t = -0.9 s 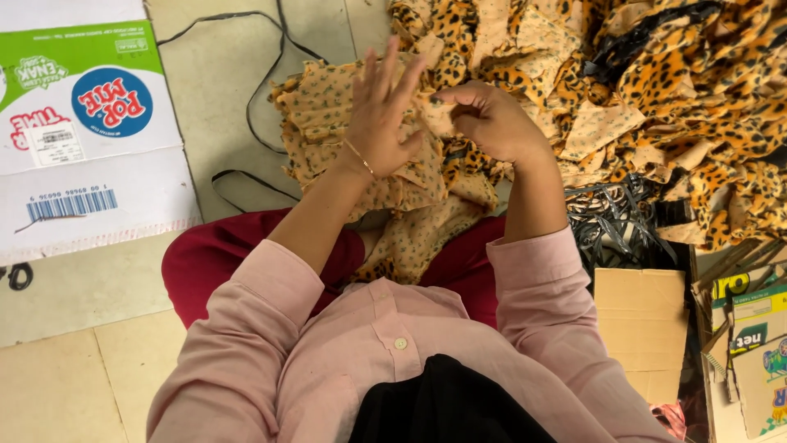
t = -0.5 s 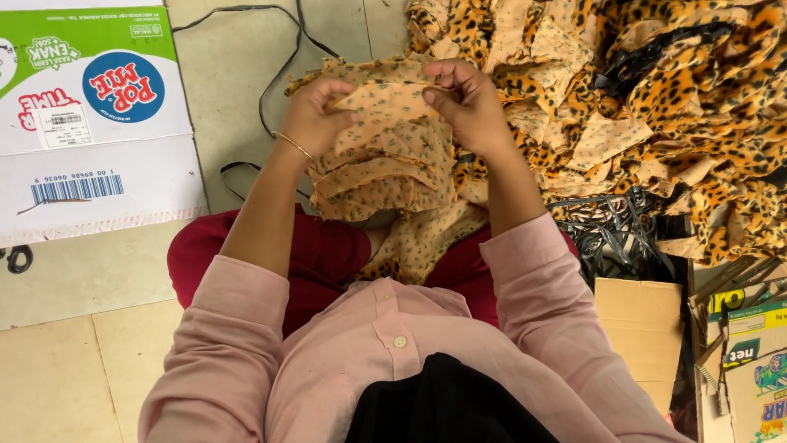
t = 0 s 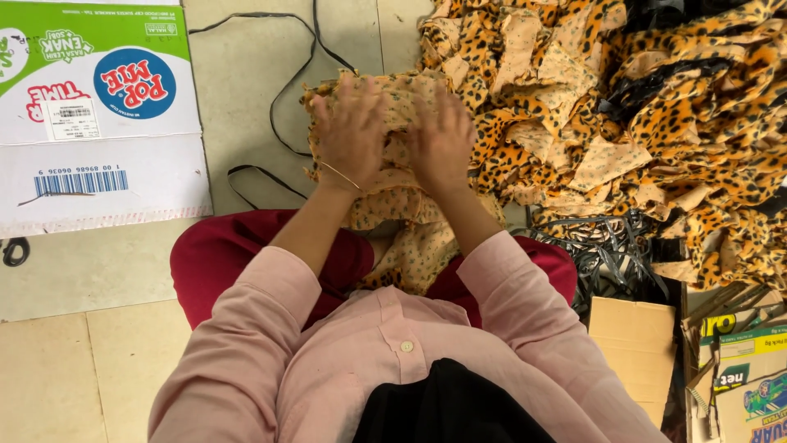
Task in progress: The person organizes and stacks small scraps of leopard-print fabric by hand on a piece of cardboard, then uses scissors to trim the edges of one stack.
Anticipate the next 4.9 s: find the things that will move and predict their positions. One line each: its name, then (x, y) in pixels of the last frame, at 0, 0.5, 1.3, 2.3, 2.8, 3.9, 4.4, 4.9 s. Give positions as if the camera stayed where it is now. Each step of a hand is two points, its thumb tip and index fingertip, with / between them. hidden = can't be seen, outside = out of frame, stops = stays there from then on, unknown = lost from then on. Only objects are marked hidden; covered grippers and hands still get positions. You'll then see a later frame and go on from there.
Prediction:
small leopard-print fabric scrap: hidden hidden hidden (486, 145) (385, 149) (415, 131) stops
left hand: (379, 122)/(385, 93) (377, 146)/(384, 113) (392, 143)/(393, 112) (403, 145)/(396, 112) (362, 122)/(349, 123) (422, 140)/(421, 107) (426, 138)/(421, 106) (442, 152)/(428, 103)
right hand: (412, 123)/(419, 87) (383, 138)/(388, 109) (456, 168)/(468, 175) (482, 146)/(488, 144) (419, 148)/(415, 143) (509, 143)/(509, 138) (505, 134)/(498, 125) (469, 186)/(462, 162)

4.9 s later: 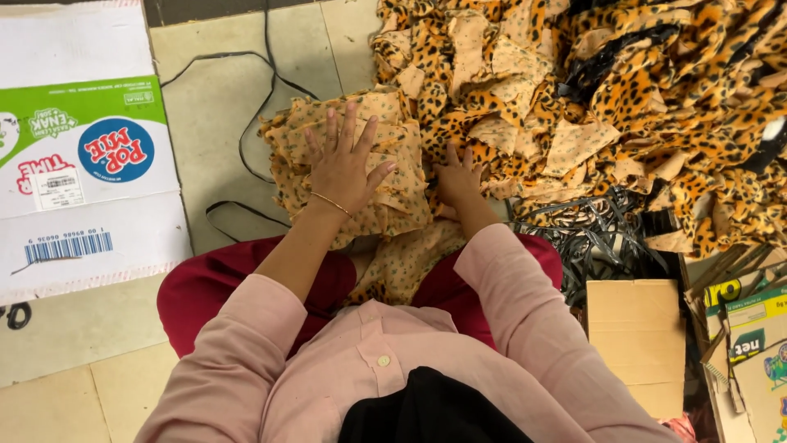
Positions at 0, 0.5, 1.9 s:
wide leopard-print fabric scrap: hidden (474, 100) (333, 134)
left hand: (395, 162)/(375, 118) (403, 154)/(384, 105) (287, 133)/(272, 134)
right hand: (443, 189)/(434, 168) (495, 78)/(486, 77) (381, 144)/(378, 120)

